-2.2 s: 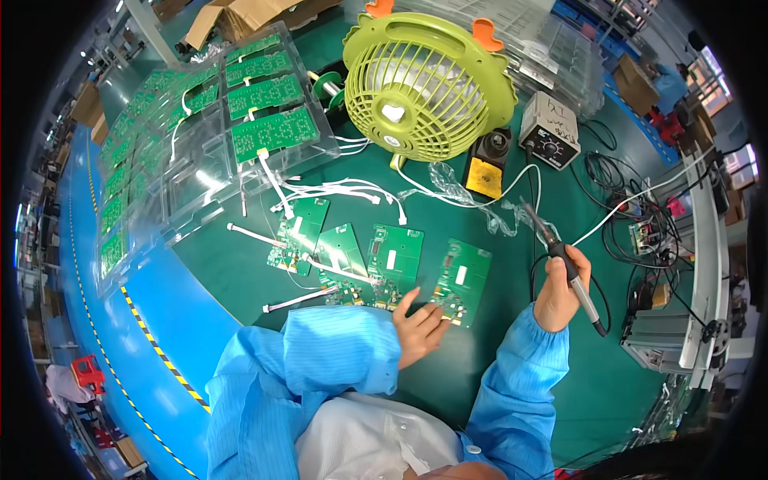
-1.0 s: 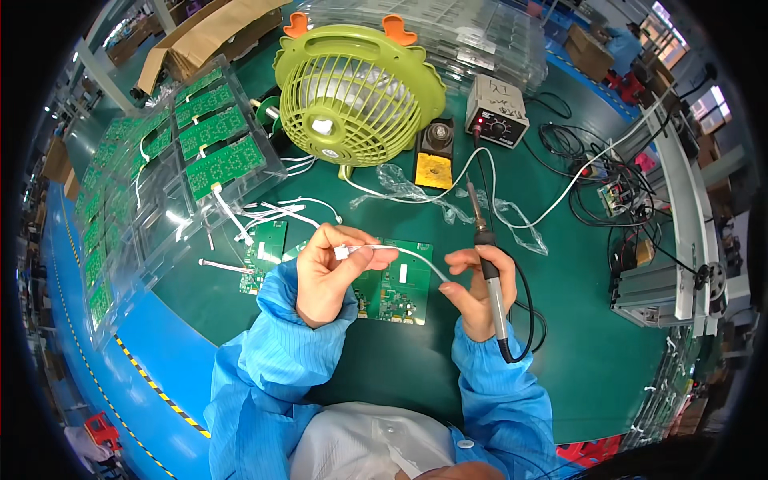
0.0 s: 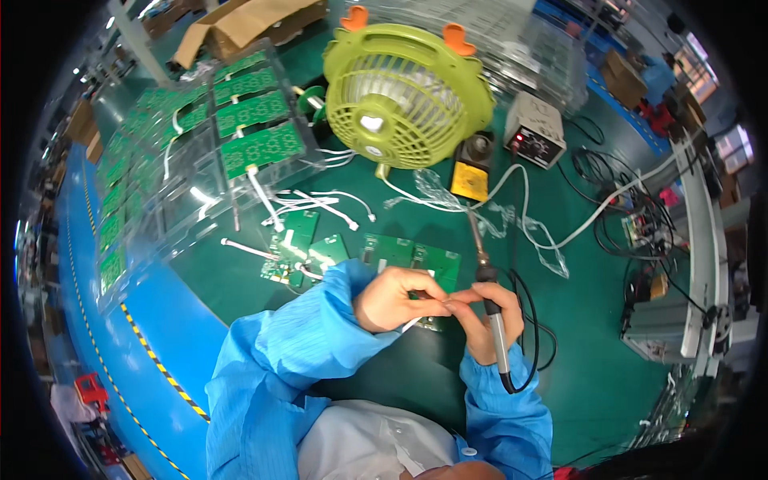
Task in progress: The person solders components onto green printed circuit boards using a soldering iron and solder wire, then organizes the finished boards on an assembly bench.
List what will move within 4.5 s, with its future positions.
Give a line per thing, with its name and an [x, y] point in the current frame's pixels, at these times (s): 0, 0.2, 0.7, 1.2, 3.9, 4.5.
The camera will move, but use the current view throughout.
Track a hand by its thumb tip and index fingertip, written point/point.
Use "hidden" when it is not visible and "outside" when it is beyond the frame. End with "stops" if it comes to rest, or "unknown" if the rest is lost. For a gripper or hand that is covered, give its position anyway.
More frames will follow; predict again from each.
soldering iron: [491, 300] [497, 300] [500, 304] [495, 324] [483, 326] [485, 315]
short white cable: [414, 320] [420, 326] [413, 298] [406, 304] [409, 304] [402, 302]
left hand: [440, 313]/[441, 305] [439, 314]/[440, 303] [404, 297]/[406, 295] [402, 305]/[403, 303] stops
right hand: [450, 304]/[477, 285] [451, 306]/[475, 287] [471, 297]/[482, 280] [466, 304]/[483, 315] [457, 307]/[471, 318] [463, 294]/[476, 308]

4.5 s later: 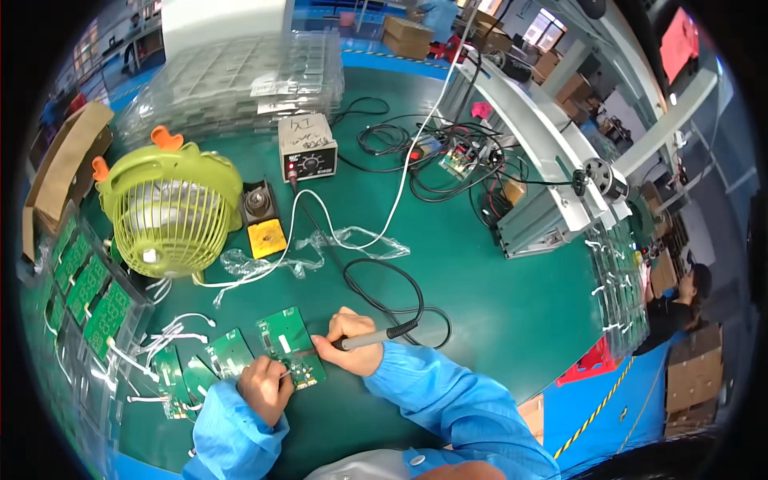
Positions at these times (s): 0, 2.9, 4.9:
soldering iron: [348, 343] [347, 365] hidden
right hand: [318, 339]/[335, 344] [318, 361]/[334, 364] unknown

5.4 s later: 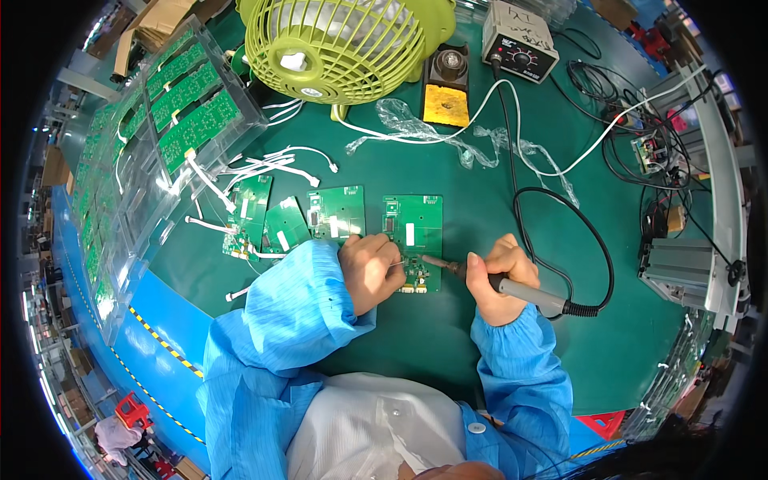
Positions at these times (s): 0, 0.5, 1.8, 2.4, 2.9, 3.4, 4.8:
soldering iron: [498, 282] hidden [492, 281] [479, 287] [474, 286] [471, 284] [487, 279]

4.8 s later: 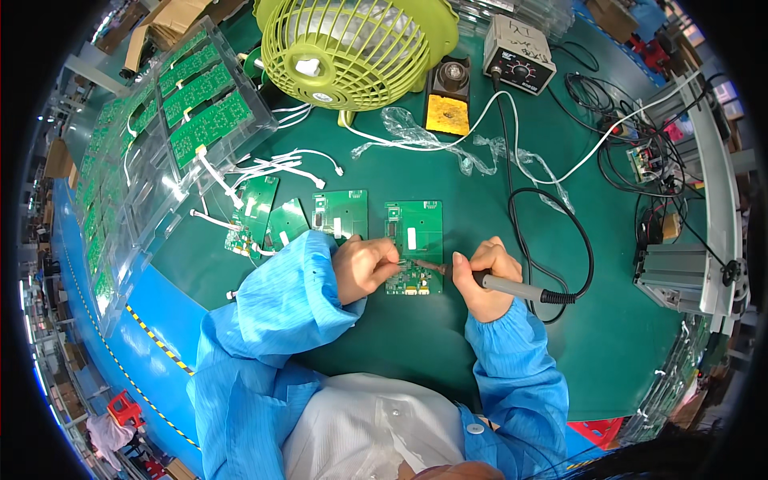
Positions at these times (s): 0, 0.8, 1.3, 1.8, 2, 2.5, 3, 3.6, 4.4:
soldering iron: [484, 280] [472, 286] [470, 284] [470, 285] [470, 284] [494, 276] [551, 161] [513, 97] hidden
short white cable: hidden hidden hidden hidden hidden hidden hidden [384, 270] [368, 279]
green circuit board: [414, 246] [414, 246] [414, 246] [414, 246] [414, 246] [414, 246] [414, 246] [414, 246] [414, 263]
right hand: [455, 258]/[474, 272] [443, 264]/[461, 277] [442, 262]/[460, 276] [440, 263]/[459, 279] [444, 262]/[462, 279] [463, 254]/[483, 269] [529, 138]/[528, 139] [486, 82]/[487, 77] [437, 233]/[461, 220]

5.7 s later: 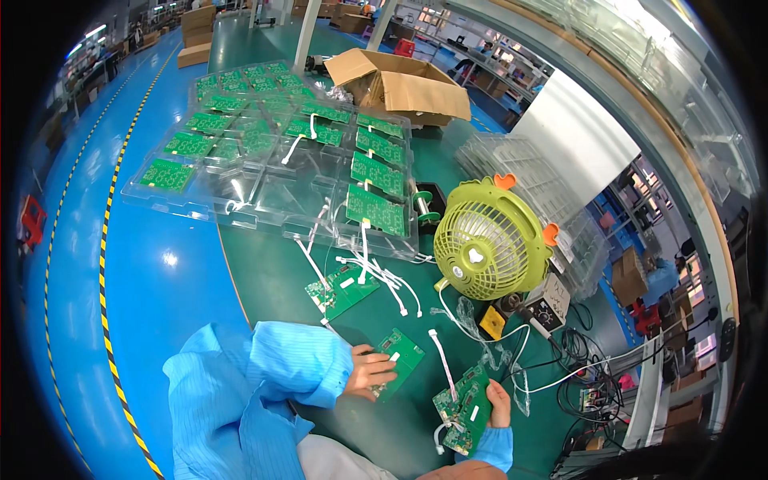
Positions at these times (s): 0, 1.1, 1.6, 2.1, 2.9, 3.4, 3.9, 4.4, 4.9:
short white cable: [438, 432] [435, 432] [429, 429] hidden hidden hidden hidden hidden [180, 206]
green circuit board: [468, 422] [465, 418] [465, 420] [467, 402] [328, 215] [298, 184] [248, 127] [218, 181] [221, 182]
green circuit board: [462, 401] [457, 398] [453, 399] [451, 379] [317, 228] [294, 191] [300, 204] stops
green circuit board: [394, 361] [310, 156] [328, 161] [318, 161] stops
left hand: [377, 394]/[393, 372] [285, 129]/[283, 131] [334, 173]/[333, 161] [430, 415]/[456, 405] [286, 213]/[290, 206] [271, 178]/[272, 180] [226, 123]/[223, 127] [195, 168]/[191, 166] [279, 228]/[296, 210]
right hand: [488, 388]/[484, 378] [486, 387]/[476, 377] [481, 389]/[472, 380] [468, 382]/[468, 374] [485, 383]/[479, 375] stops

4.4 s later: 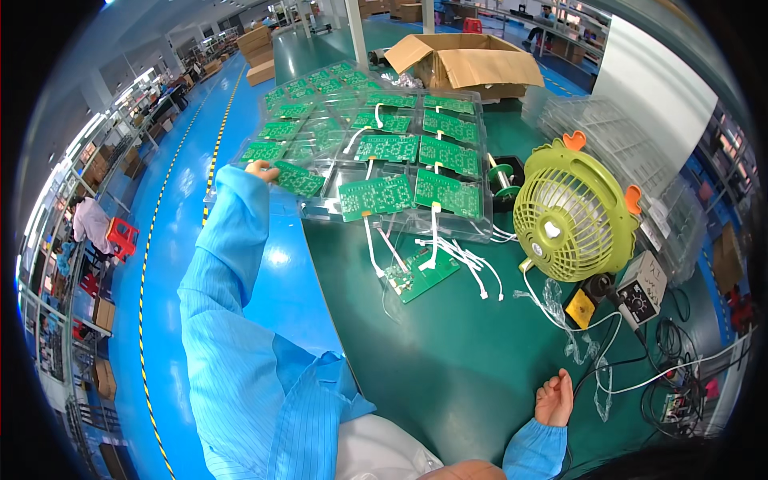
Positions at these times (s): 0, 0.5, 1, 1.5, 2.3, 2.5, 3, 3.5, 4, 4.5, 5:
green circuit board: [376, 197] [376, 197] [376, 197] [376, 197] [376, 197] [376, 197] [376, 197] [376, 197] [376, 197] [366, 188] [378, 181]
green circuit board: [421, 272] [421, 272] [414, 276] [431, 276] [374, 111] [305, 119] [293, 144] [319, 150] [303, 150] stops
left hand: [274, 171]/[270, 169] [356, 216]/[372, 196] [391, 296]/[415, 272] [421, 272]/[427, 261] [321, 111]/[337, 108] [269, 121]/[283, 124] [269, 136]/[265, 142] [308, 139]/[294, 128] [369, 250]/[381, 218] [363, 229]/[365, 201] [375, 226]/[386, 199]
right hand: [568, 378]/[563, 369] [565, 376]/[560, 366] [556, 378]/[552, 367] [553, 375]/[549, 365] [573, 381]/[571, 372] stops

